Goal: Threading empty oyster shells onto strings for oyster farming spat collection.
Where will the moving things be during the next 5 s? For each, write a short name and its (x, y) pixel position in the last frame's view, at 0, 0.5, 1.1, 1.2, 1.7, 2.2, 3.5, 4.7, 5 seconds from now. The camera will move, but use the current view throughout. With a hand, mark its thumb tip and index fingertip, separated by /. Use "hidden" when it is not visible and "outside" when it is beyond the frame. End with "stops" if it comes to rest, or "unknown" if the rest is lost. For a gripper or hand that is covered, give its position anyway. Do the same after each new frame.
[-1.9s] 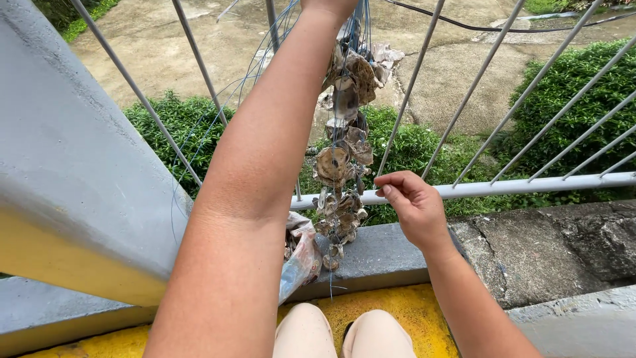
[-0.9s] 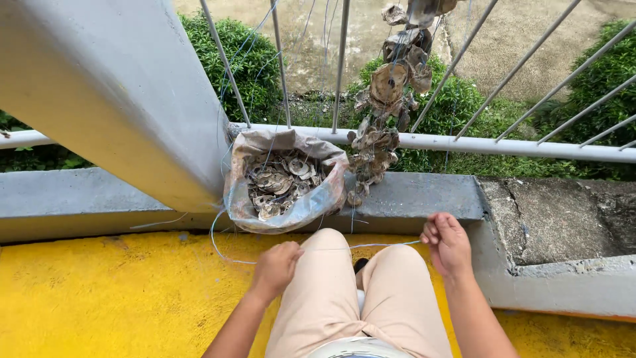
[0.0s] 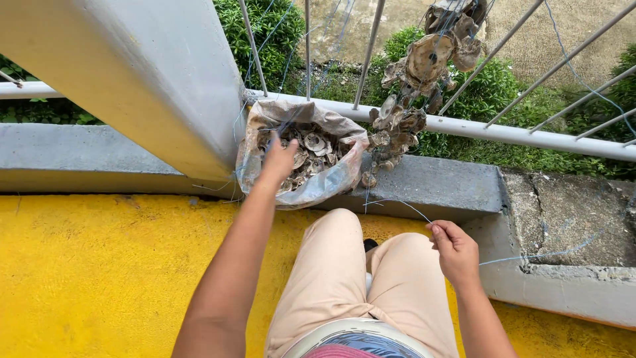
thin blue string: (425, 219) (421, 185) (410, 193) (403, 196) (415, 187) (411, 207) (434, 250) (374, 223) (382, 225)
whitish-gray oyster shell: (314, 142) (314, 142) (329, 156) (332, 158) (344, 170) (365, 184) (371, 216) (365, 203) (371, 214)
left hand: (296, 142)/(274, 131) (311, 187)/(318, 190) (314, 152)/(309, 153) (320, 151)/(317, 152) (346, 174)/(341, 161) (364, 186)/(358, 169) (360, 214)/(370, 206) (360, 217)/(375, 200) (367, 214)/(367, 200)
right hand: (434, 228)/(428, 227) (421, 217)/(418, 212) (422, 217)/(416, 212) (424, 215)/(419, 208) (427, 213)/(425, 208) (423, 232)/(423, 227) (524, 164)/(511, 170) (374, 234)/(373, 210) (388, 230)/(387, 222)

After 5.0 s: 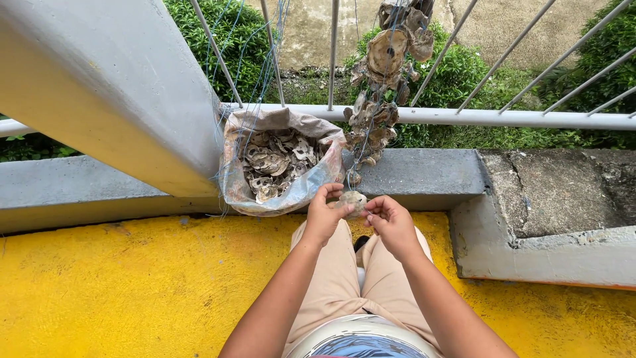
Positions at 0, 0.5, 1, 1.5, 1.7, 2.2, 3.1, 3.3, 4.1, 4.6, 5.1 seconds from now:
thin blue string: (364, 211) (371, 218) (398, 140) (410, 74) (404, 78) (428, 55) outside outside outside outside outside
whitish-gray oyster shell: (352, 202) (339, 139) (395, 111) (411, 44) (414, 47) (418, 14) outside outside outside outside outside
left hand: (349, 202)/(347, 189) (342, 148)/(347, 126) (391, 123)/(407, 97) (406, 59)/(425, 29) (413, 60)/(432, 30) (426, 28)/outside outside outside outside outside outside
right hand: (370, 215)/(368, 207) (410, 299)/(392, 283) (390, 147)/(386, 136) (426, 79)/(417, 65) (422, 67)/(417, 56) (440, 68)/(442, 53) outside outside outside outside outside

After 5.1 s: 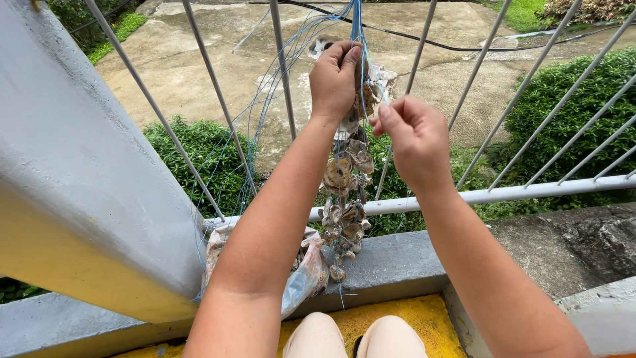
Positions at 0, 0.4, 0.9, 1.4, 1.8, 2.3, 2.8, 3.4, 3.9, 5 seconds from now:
thin blue string: (380, 94) (404, 119) (397, 207) (425, 234) (427, 247) (444, 240) (385, 117) (358, 87) (359, 98) (335, 284)
whitish-gray oyster shell: (357, 65) (358, 80) (365, 79) (358, 82) (365, 79) (358, 92) (347, 83) (358, 80) (362, 89) hidden
left hand: (359, 51)/(360, 51) (358, 58)/(358, 55) (362, 61)/(362, 57) (357, 64)/(356, 59) (363, 59)/(363, 60) (357, 67)/(355, 68) (346, 61)/(347, 61) (352, 63)/(353, 61) (360, 68)/(350, 62) (237, 272)/(236, 274)
right hand: (384, 110)/(378, 122) (405, 162)/(401, 156) (408, 294)/(400, 291) outside/(498, 348) (479, 336)/(464, 339) outside (495, 228)/(505, 198) (357, 97)/(354, 101) (353, 113)/(354, 117) (358, 264)/(351, 264)

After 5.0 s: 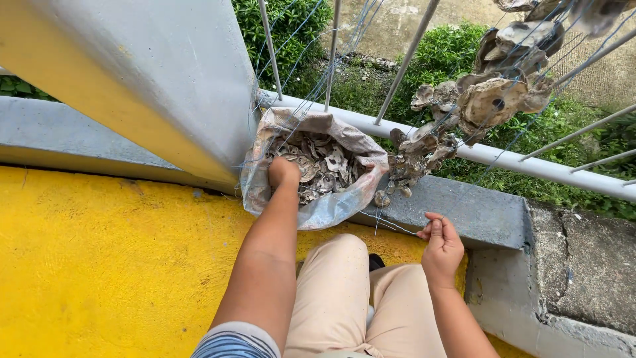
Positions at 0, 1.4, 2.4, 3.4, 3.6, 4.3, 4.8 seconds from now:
thin blue string: (397, 226) (406, 193) (459, 154) (428, 198) (427, 200) (466, 200) (426, 190)
cream-brown oyster shell: hidden (381, 200) (425, 236) (410, 184) (418, 193) (388, 202) (403, 208)
left hand: (290, 165)/(289, 166) (379, 192)/(386, 192) (418, 226)/(424, 219) (408, 183)/(407, 168) (415, 193)/(419, 167) (381, 215)/(403, 205) (395, 216)/(413, 205)
right hand: (437, 220)/(427, 216) (432, 217)/(423, 207) (502, 157)/(491, 146) (448, 227)/(448, 235) (438, 219)/(438, 226) outside (443, 225)/(454, 183)

